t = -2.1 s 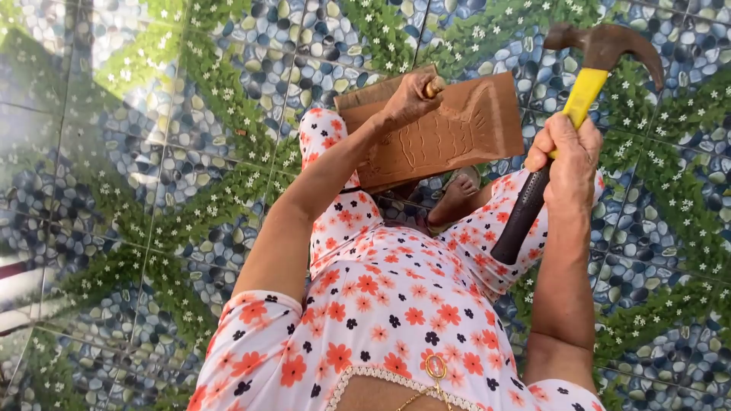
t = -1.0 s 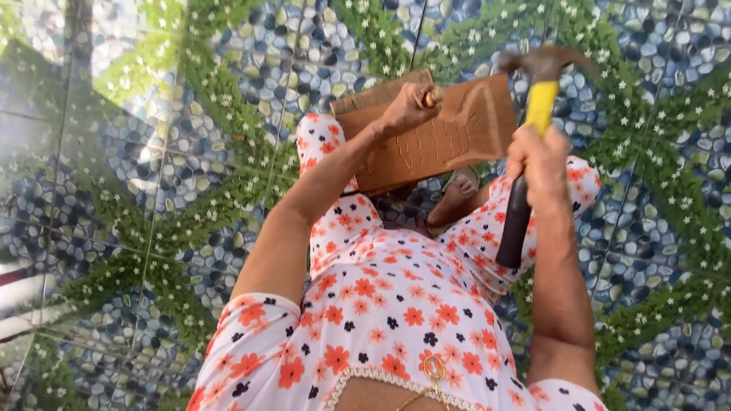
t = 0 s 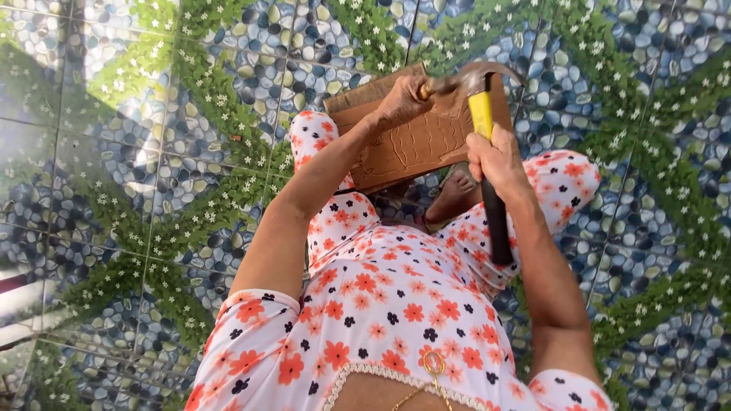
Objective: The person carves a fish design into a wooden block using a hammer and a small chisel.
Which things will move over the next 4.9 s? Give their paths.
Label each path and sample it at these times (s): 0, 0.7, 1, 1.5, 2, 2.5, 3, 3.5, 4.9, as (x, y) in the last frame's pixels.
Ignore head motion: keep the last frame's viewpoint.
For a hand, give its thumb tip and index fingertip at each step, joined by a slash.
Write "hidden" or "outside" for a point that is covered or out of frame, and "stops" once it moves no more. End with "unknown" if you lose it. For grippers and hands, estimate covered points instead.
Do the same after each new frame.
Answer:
claw hammer with yellow and black handle: (487, 139) (482, 148) (604, 104) (498, 127) (497, 148) (518, 135) (483, 127) (513, 136) (507, 149)
small wooden-handled chisel: (420, 94) (408, 88) (407, 87) (413, 90) (363, 88) (408, 76) (414, 89) (419, 81) (414, 84)
left hand: (428, 99)/(431, 101) (429, 93)/(422, 90) (426, 93)/(419, 91) (428, 97)/(422, 93) (390, 73)/(372, 77) (423, 77)/(419, 81) (428, 93)/(418, 94) (429, 92)/(414, 88) (427, 91)/(424, 92)
right hand: (469, 139)/(477, 143) (471, 143)/(470, 153) (611, 87)/(589, 102) (482, 119)/(485, 125) (485, 138)/(487, 149) (510, 124)/(503, 133) (467, 122)/(468, 125) (503, 124)/(504, 138) (494, 140)/(497, 151)

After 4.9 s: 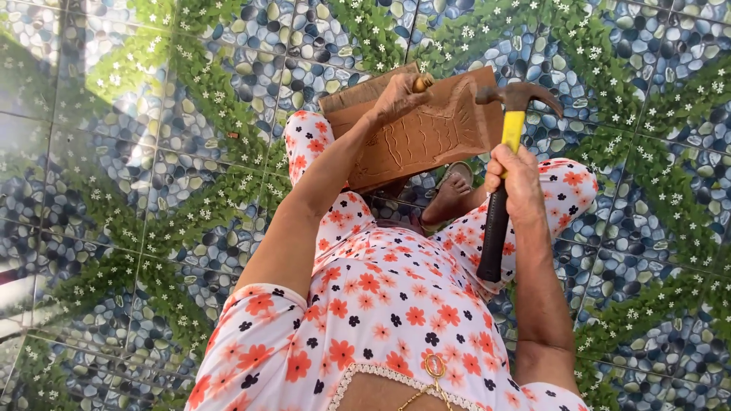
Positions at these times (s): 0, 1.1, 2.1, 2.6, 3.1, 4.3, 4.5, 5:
claw hammer with yellow and black handle: (508, 155) (511, 135) (488, 120) (510, 128) (585, 84) (492, 122) (491, 120) (467, 123)
small wooden-handled chisel: (417, 87) (409, 82) (407, 89) (385, 63) (404, 84) (384, 79) (387, 81) (396, 85)
left hand: (430, 94)/(427, 96) (424, 86)/(420, 83) (423, 87)/(415, 90) (401, 62)/(400, 55) (419, 81)/(413, 84) (401, 68)/(390, 80) (404, 73)/(398, 82) (408, 81)/(408, 82)
right hand: (495, 146)/(498, 156) (498, 126)/(500, 136) (471, 113)/(468, 123) (499, 114)/(496, 128) (586, 64)/(569, 80) (481, 112)/(479, 125) (479, 108)/(479, 119) (453, 120)/(457, 124)

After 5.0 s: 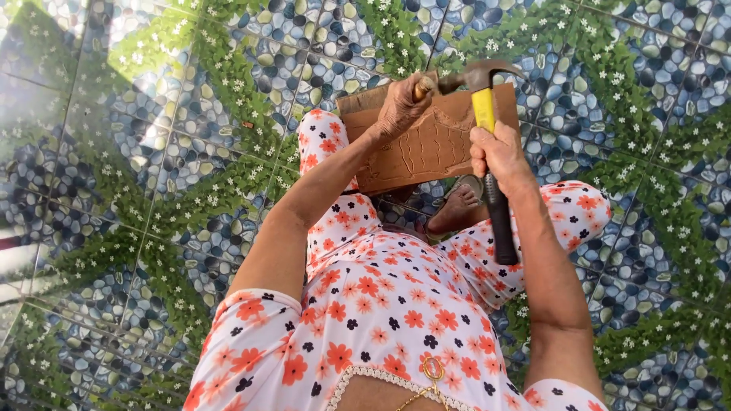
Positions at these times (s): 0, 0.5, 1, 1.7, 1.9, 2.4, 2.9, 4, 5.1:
claw hammer with yellow and black handle: (487, 137) (507, 122) (611, 104) (500, 151) (507, 144) (488, 141) (526, 131) (511, 148) (491, 140)
right hand: (472, 133)/(477, 137) (497, 113)/(496, 121) (619, 86)/(597, 100) (488, 140)/(486, 152) (497, 136)/(493, 144) (471, 137)/(476, 146) (520, 116)/(509, 132) (500, 139)/(497, 150) (476, 133)/(481, 141)

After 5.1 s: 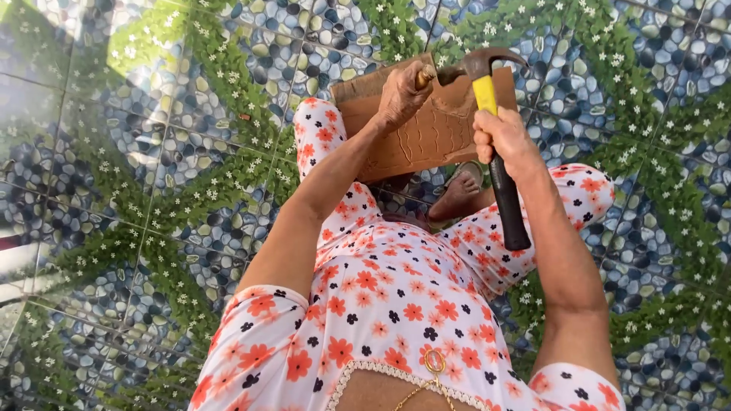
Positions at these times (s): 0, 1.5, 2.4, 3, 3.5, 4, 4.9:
claw hammer with yellow and black handle: (490, 126) (642, 84) (510, 135) (482, 116) (496, 129) (598, 80) (478, 162)
small wooden-handled chisel: (419, 81) (417, 86) (414, 70) (416, 81) (406, 62) (416, 90) (351, 69)
left hand: (427, 82)/(422, 82) (425, 87)/(423, 83) (424, 69)/(420, 74) (422, 84)/(417, 78) (413, 63)/(411, 68) (425, 90)/(419, 86) (373, 54)/(362, 65)
right hand: (475, 118)/(480, 126) (668, 54)/(639, 66) (500, 123)/(496, 138) (467, 112)/(468, 116) (483, 120)/(480, 133) (605, 54)/(586, 72) (463, 151)/(469, 155)

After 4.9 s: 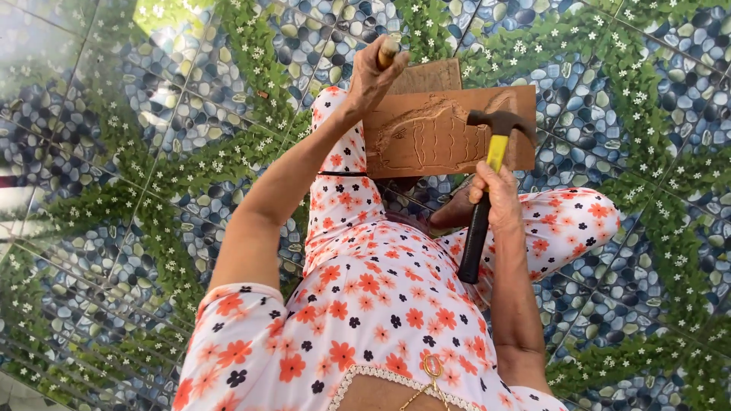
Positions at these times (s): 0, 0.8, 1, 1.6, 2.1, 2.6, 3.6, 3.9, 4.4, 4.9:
claw hammer with yellow and black handle: (492, 177) (471, 178) (475, 178) (474, 185) stops
small wooden-handled chisel: (382, 65) (352, 141) (350, 146) (341, 182) stops
left hand: (406, 54)/(392, 62) (386, 137)/(382, 135) (380, 143)/(378, 142) (373, 176)/(370, 164) (365, 185)/(365, 164) (366, 183)/(367, 168) (364, 182)/(368, 167) (366, 181)/(369, 170) stops
right hand: (478, 164)/(484, 168) (457, 174)/(461, 180) (462, 176)/(465, 182) (404, 131)/(397, 128) (381, 133)/(387, 134) (388, 119)/(392, 123) (381, 146)/(383, 149) (380, 152)/(387, 151) stops

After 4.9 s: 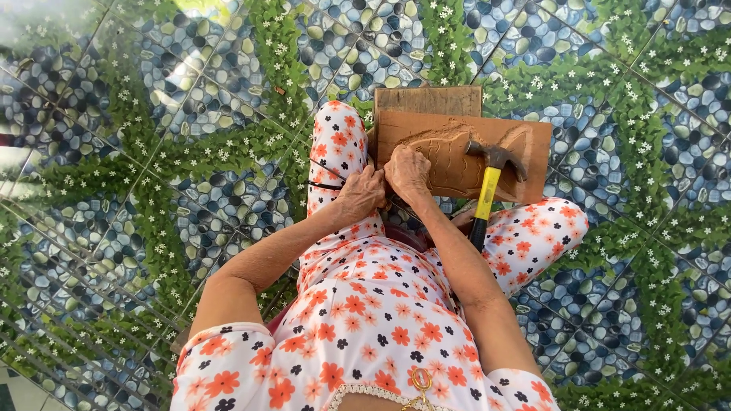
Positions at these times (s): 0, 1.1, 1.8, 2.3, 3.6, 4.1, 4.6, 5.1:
claw hammer with yellow and black handle: (483, 210) (483, 210) (479, 207) (480, 206) (479, 206) (479, 205) (479, 205) (518, 145)
small wooden-handled chisel: (348, 192) (355, 151) (401, 84) (430, 94) (449, 105) (452, 99) (447, 93) (447, 101)
left hand: (376, 191)/(378, 184) (393, 166)/(410, 137) (437, 88)/(427, 92) (458, 89)/(443, 93) (478, 108)/(461, 112) (476, 97)/(469, 100) (470, 89)/(457, 98) (461, 103)/(456, 107)
right hand: (392, 164)/(399, 163) (413, 193)/(420, 163) (477, 184)/(488, 167) (485, 193)/(475, 194) (486, 189)/(473, 192) (483, 187)/(471, 192) (479, 187)/(473, 193) (511, 128)/(511, 136)

